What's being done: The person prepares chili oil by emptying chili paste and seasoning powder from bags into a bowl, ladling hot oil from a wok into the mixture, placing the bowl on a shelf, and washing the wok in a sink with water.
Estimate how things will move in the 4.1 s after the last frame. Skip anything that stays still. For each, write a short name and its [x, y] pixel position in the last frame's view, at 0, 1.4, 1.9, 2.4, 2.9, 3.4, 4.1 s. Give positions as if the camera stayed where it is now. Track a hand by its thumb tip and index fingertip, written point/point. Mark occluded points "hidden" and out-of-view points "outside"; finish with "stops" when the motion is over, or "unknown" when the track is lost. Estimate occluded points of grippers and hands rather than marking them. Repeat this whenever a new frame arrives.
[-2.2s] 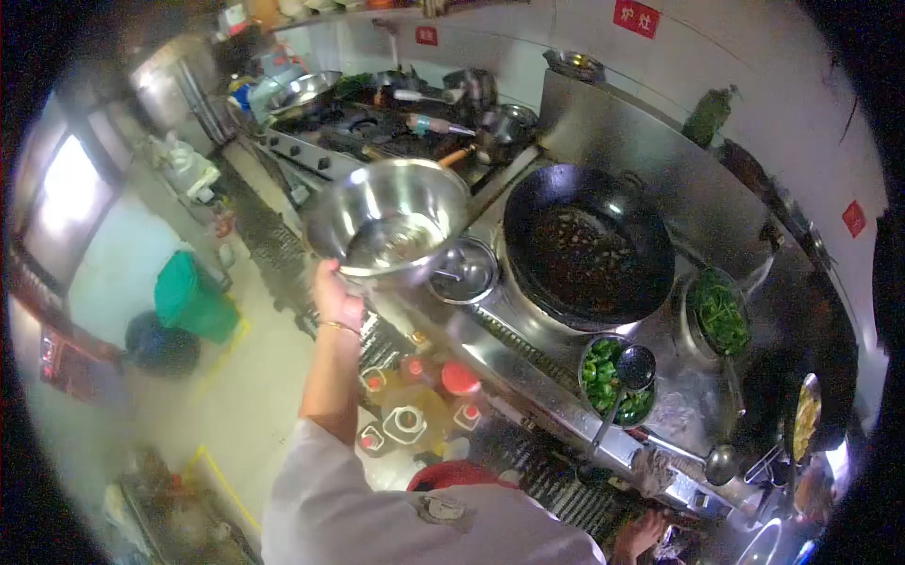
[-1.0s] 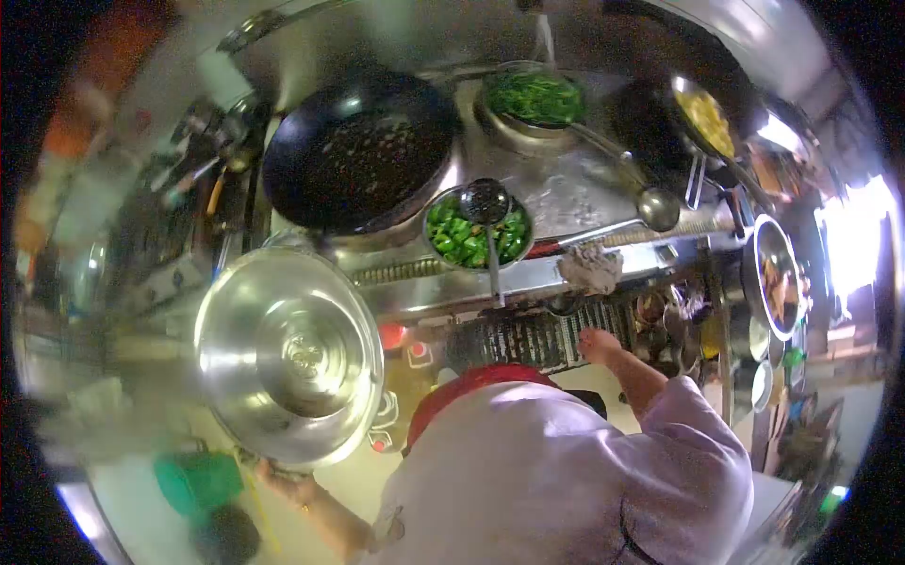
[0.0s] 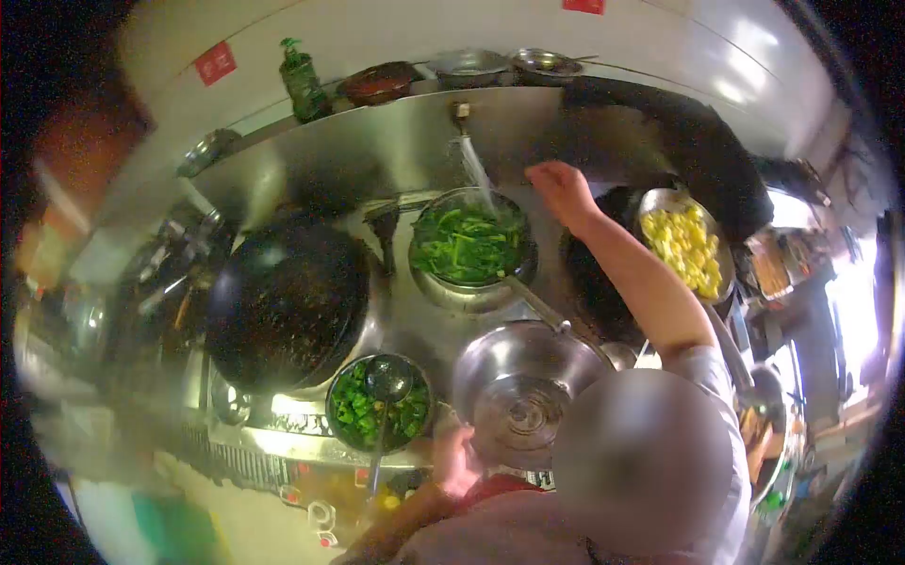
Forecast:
empty stainless steel bowl: [529, 393] [528, 364] [528, 364] [528, 364] [528, 364] hidden hidden
left hand: [471, 426]/[469, 427] [460, 486]/[444, 455] [380, 554]/[385, 544] [448, 563]/[448, 563] outside [700, 556]/[701, 546] [702, 459]/[687, 457]
right hand: [534, 175]/[530, 177] [581, 327]/[596, 300] outside outside outside outside [731, 493]/[730, 488]

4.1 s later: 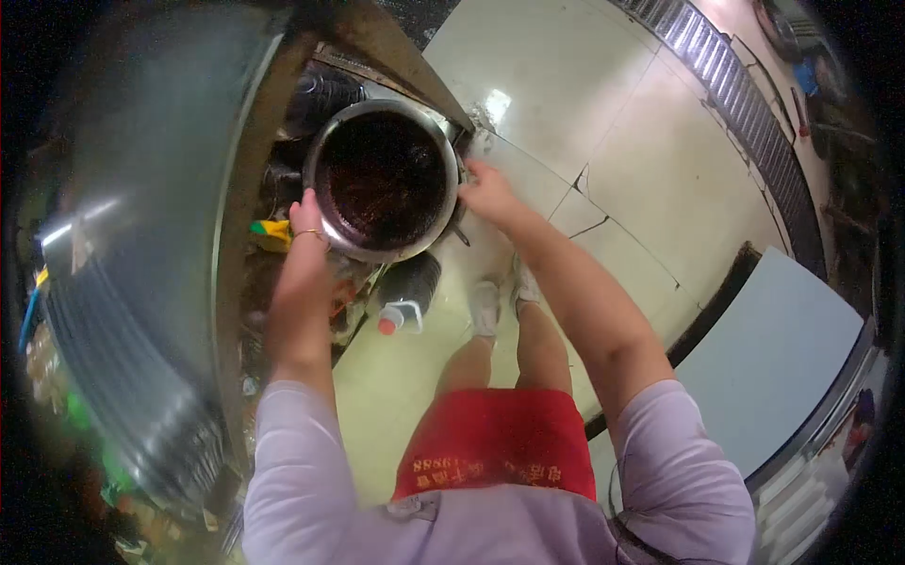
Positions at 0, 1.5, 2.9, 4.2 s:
steel bowl of dark chili oil: [382, 179] outside hidden hidden
left hand: [310, 187]/[303, 199] outside unknown
right hand: [463, 183]/[462, 165] outside unknown

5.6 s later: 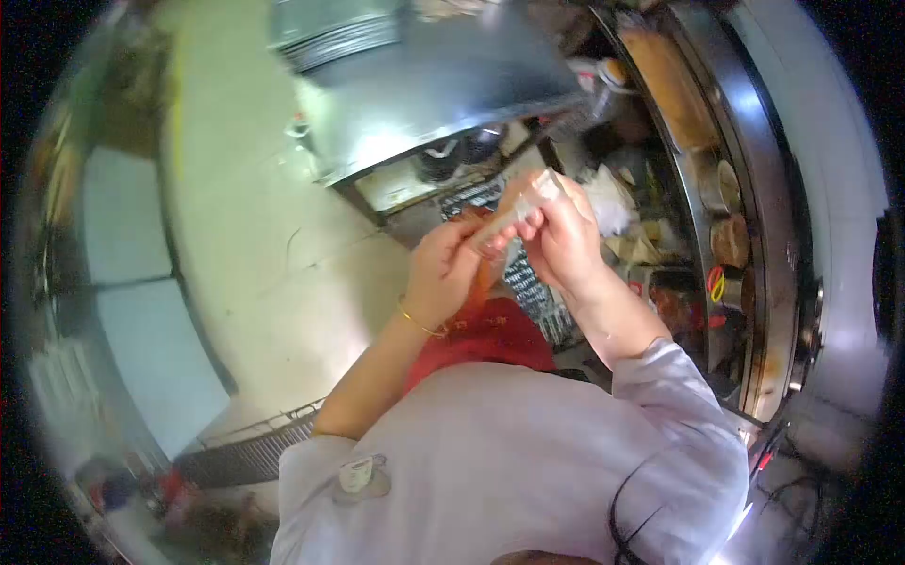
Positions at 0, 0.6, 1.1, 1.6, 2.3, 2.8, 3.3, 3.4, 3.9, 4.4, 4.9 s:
clear plastic bag of red chili: [488, 254] [134, 380] [44, 295] hidden hidden hidden hidden hidden [35, 249] [32, 255] hidden
left hand: [477, 243]/[479, 234] [111, 345]/[110, 339] [32, 291]/[32, 286] unknown
right hand: [540, 179]/[532, 215] [105, 332]/[104, 326] [36, 279]/[36, 282] unknown

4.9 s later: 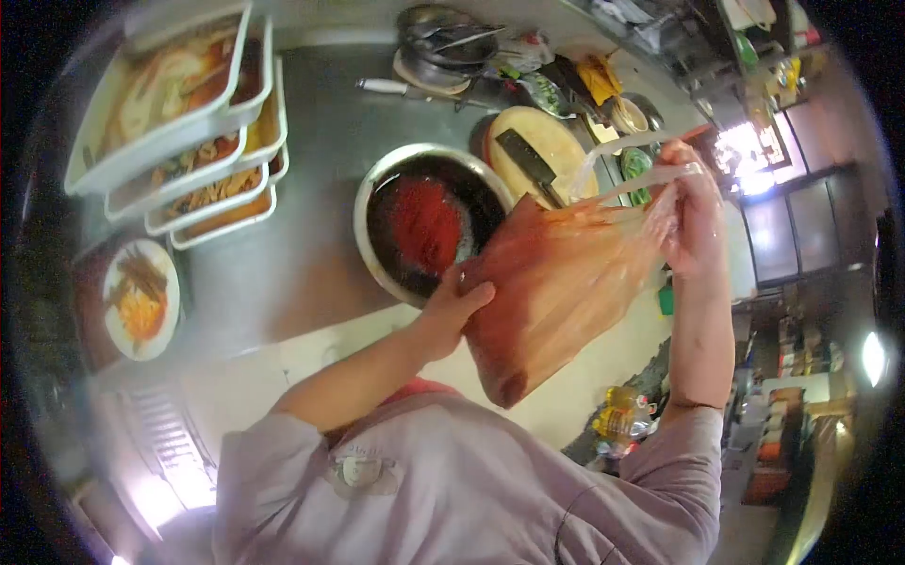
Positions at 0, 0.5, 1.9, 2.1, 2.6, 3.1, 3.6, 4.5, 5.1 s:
clear plastic bag of red chili: [554, 290] [618, 280] outside outside outside outside outside hidden hidden
left hand: [486, 285]/[482, 258] [701, 121]/[683, 139] outside outside outside outside outside outside [128, 526]/[115, 509]
right hand: [678, 161]/[663, 148] [681, 166]/[703, 93] outside outside outside outside outside outside outside/[344, 561]

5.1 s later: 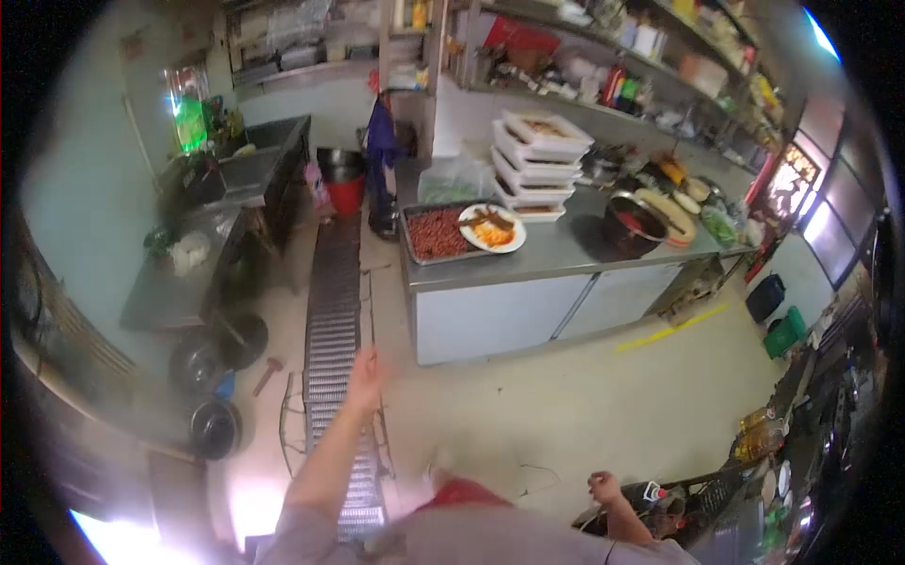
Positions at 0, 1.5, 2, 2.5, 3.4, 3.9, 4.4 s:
yellow and red chili powder packet: hidden hidden hidden hidden [605, 231] [630, 197] [645, 197]

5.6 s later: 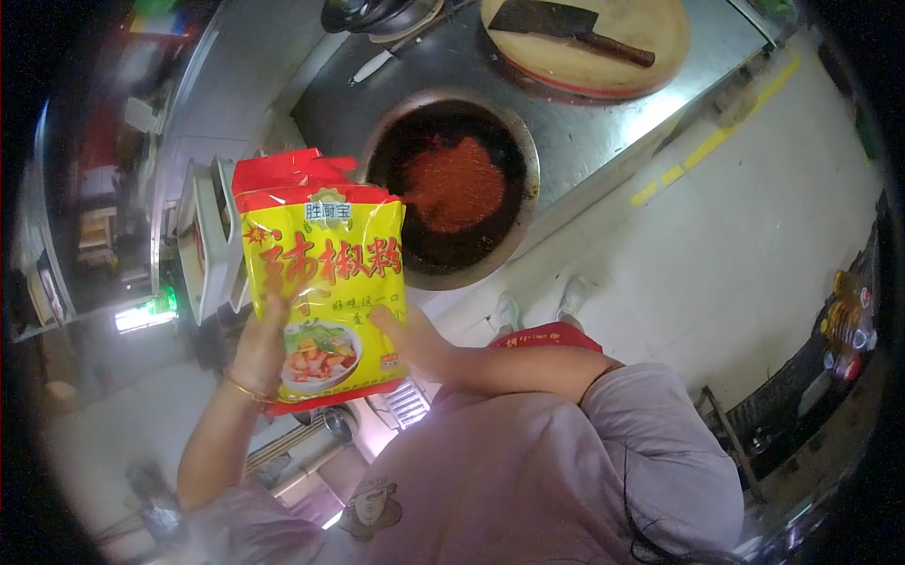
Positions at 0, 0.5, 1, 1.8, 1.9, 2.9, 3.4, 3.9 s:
yellow and red chili powder packet: [325, 282] [322, 286] [331, 278] [248, 361] [249, 364] [58, 325] [47, 275] [43, 225]
left hand: [271, 297]/[287, 284] [279, 298]/[294, 281] [286, 308]/[307, 288] [250, 396]/[264, 359] [272, 411]/[267, 370] [72, 319]/[68, 324] unknown
right hand: [372, 312]/[358, 304] [368, 315]/[355, 312] [376, 311]/[374, 295] [285, 408]/[277, 391] [285, 417]/[285, 403] [257, 392]/[264, 382] unknown

